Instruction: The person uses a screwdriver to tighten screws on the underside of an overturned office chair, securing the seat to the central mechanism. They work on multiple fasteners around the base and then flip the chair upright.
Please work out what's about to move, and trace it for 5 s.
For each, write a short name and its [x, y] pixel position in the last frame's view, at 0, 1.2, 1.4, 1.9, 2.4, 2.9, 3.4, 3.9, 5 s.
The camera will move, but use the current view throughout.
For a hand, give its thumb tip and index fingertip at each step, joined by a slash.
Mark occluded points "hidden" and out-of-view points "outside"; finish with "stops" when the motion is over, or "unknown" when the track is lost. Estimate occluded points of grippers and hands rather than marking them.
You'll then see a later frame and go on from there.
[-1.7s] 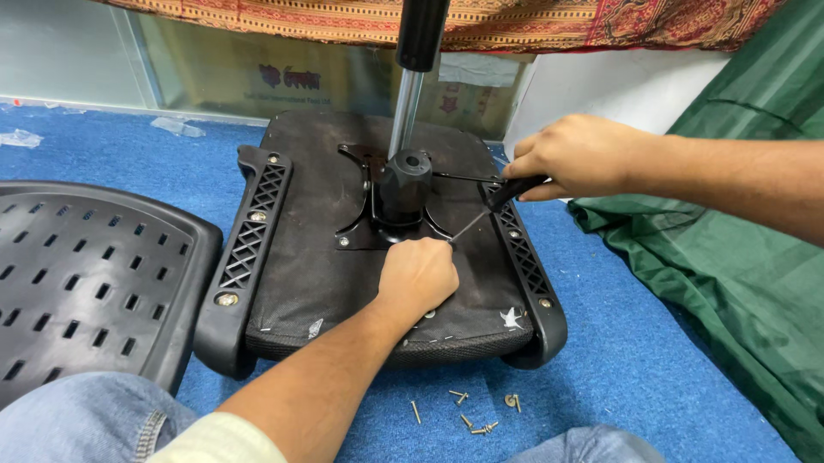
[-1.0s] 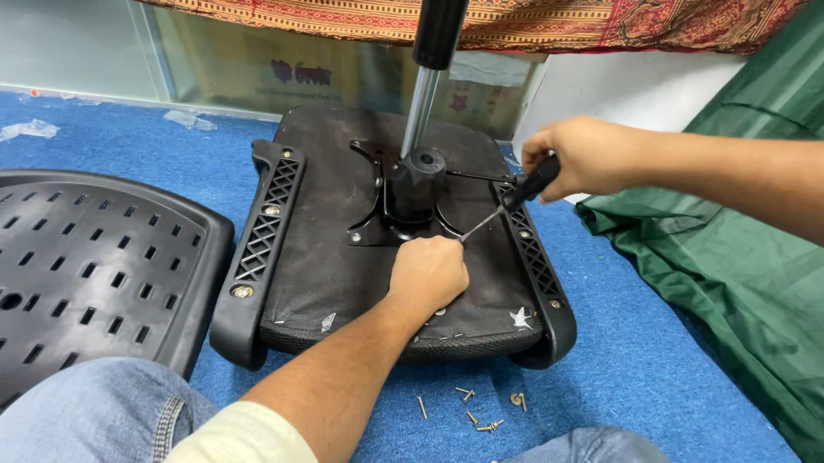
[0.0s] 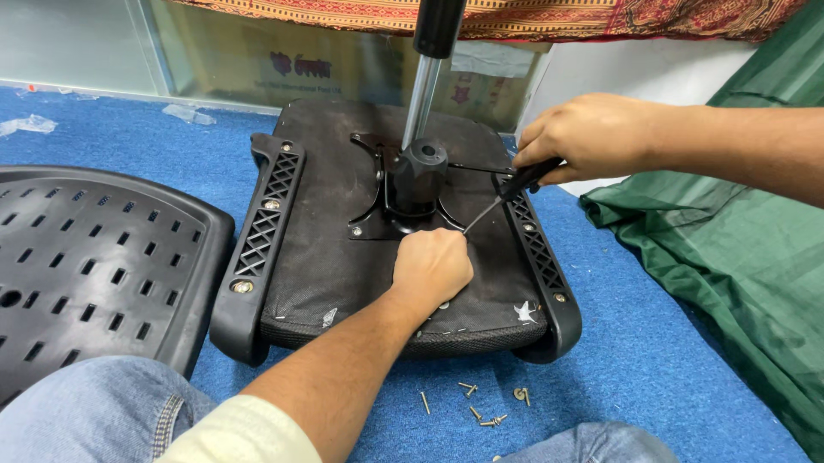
right hand: [547, 191]/[518, 171] [548, 208]/[537, 179] [546, 207]/[533, 178] [553, 209]/[525, 187] [539, 199]/[535, 180] [526, 182]/[519, 168] [553, 188]/[540, 154] [537, 183]/[543, 162] [513, 180]/[536, 167]

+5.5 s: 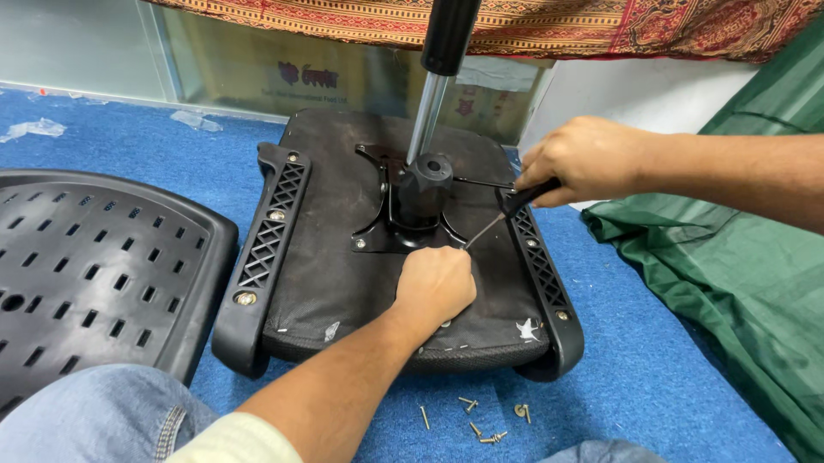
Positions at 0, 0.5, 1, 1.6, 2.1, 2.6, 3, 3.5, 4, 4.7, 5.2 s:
black-handled screwdriver: [511, 206] [509, 206] [508, 204] [504, 204] [508, 198] [520, 219] [546, 247] [532, 240] [580, 270] [577, 280] [564, 292]
left hand: [460, 274]/[455, 279] [460, 274]/[454, 279] [462, 272]/[456, 275] [458, 276]/[451, 280] [460, 269]/[453, 273] [458, 271]/[450, 276] [454, 267]/[450, 268] [454, 267]/[449, 266] [448, 268]/[457, 253] [318, 328]/[304, 356] [308, 300]/[315, 318]
right hand: [542, 209]/[515, 189] [533, 213]/[537, 183] [539, 205]/[523, 185] [542, 212]/[525, 176] [533, 201]/[524, 179] [529, 216]/[569, 215] [565, 253]/[593, 270] [549, 245]/[560, 243] [579, 277]/[565, 289] [566, 276]/[549, 285] [552, 290]/[534, 308]

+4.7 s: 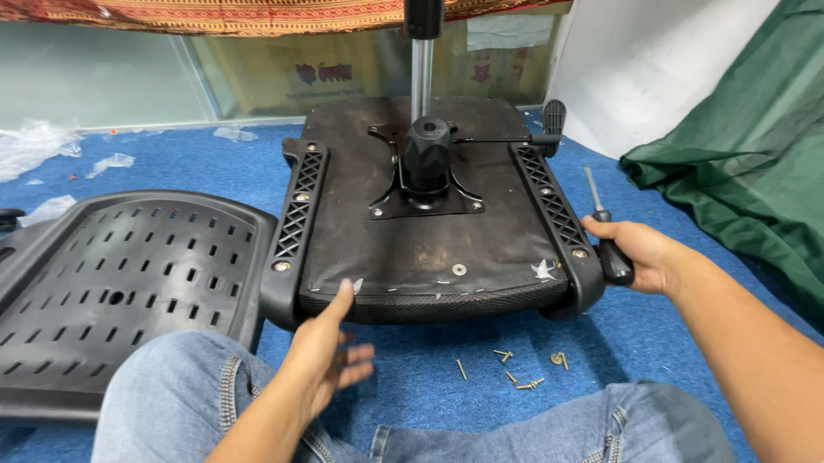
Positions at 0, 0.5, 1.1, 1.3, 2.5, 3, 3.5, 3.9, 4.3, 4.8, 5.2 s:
black-handled screwdriver: [603, 221] [589, 235] [573, 270] [577, 274] [558, 242] [524, 279] [514, 309] [583, 310] [562, 281] [542, 279] [553, 298]
black office chair seat with armrests and gas lift: [425, 201] [420, 197] [421, 190] [418, 188] [414, 188] [413, 181] [392, 179] [411, 188] [407, 187] [401, 163] [393, 166]
left hand: [350, 288]/[344, 318] [341, 268]/[351, 286] [307, 239]/[314, 256] [307, 235]/[313, 252] [365, 266]/[375, 278] [297, 220]/[302, 239] [262, 209]/[271, 230] [287, 263]/[253, 261] [330, 296]/[261, 304] [273, 233]/[223, 234] [230, 229]/[231, 229]
right hand: [590, 219]/[574, 232] [575, 235]/[560, 256] [559, 266]/[544, 279] [567, 279]/[561, 278] [550, 208]/[533, 227] [513, 237]/[497, 248] [487, 288]/[475, 293] [555, 311]/[565, 297] [538, 282]/[542, 279] [520, 278]/[522, 277] [531, 303]/[524, 296]

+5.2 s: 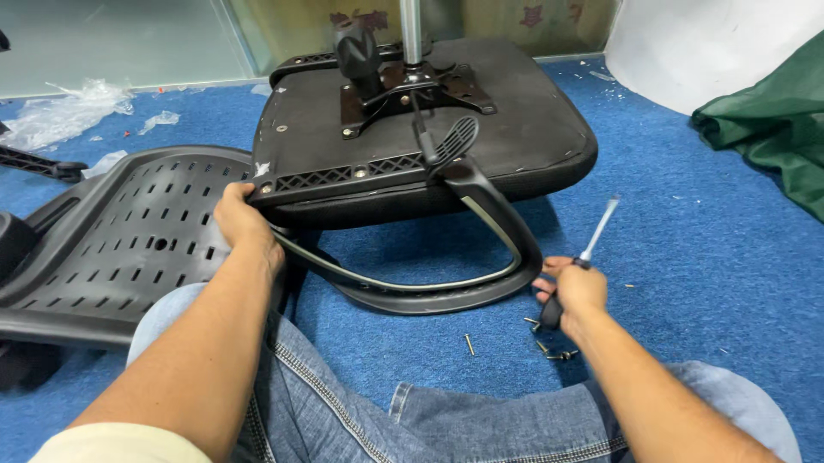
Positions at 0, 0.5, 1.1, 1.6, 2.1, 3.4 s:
black-handled screwdriver: [581, 264] [595, 135] [594, 174] [569, 268] [606, 236] [553, 203]
black office chair seat with armrests and gas lift: [406, 118] [399, 117] [402, 114] [444, 121] [428, 133] [430, 122]
left hand: [241, 181]/[246, 183] [299, 196]/[277, 212] [326, 193]/[326, 213] [326, 157]/[323, 169] [352, 214]/[313, 200] [345, 187]/[351, 192]
right hand: [554, 268]/[548, 261] [578, 103]/[566, 143] [568, 141]/[562, 165] [550, 218]/[538, 237] [594, 190]/[579, 215] [533, 162]/[523, 183]

